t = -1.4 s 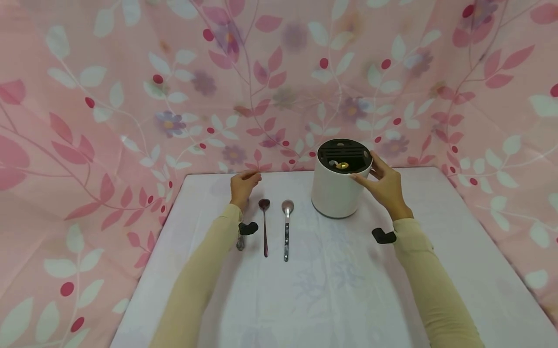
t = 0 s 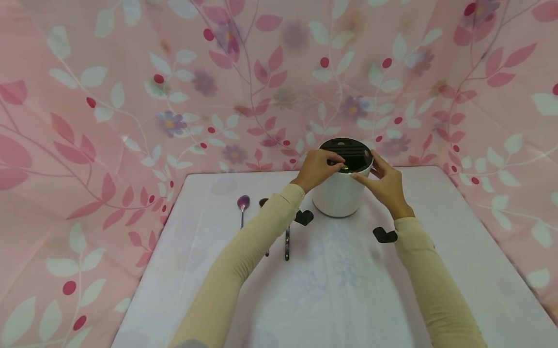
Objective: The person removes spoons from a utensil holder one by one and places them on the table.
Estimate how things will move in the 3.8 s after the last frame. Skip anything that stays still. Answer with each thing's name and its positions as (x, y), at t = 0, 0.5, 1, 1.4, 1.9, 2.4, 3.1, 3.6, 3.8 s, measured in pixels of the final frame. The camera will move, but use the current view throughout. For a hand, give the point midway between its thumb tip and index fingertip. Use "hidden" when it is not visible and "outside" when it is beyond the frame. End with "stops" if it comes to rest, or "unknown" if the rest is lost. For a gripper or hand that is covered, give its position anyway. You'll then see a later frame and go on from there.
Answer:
gold spoon: (344, 166) (344, 167) (344, 159) (346, 159) (347, 156) (342, 151) (338, 143) (326, 139) (316, 139)
left hand: (344, 163) (344, 163) (343, 159) (342, 157) (341, 151) (336, 141) (329, 129) (312, 122) (302, 120)

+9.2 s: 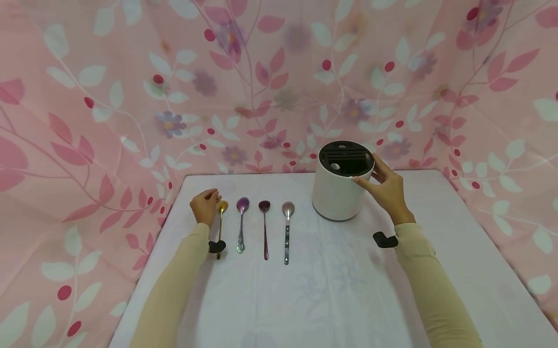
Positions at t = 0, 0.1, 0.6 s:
left hand: (215, 191) (223, 186) (285, 167)

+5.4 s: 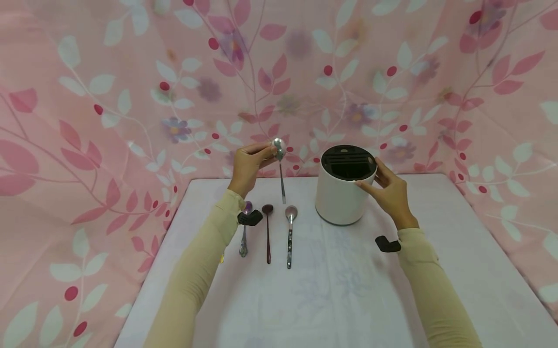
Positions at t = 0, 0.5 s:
plain silver spoon: (281, 170) (244, 184)
left hand: (272, 145) (237, 158)

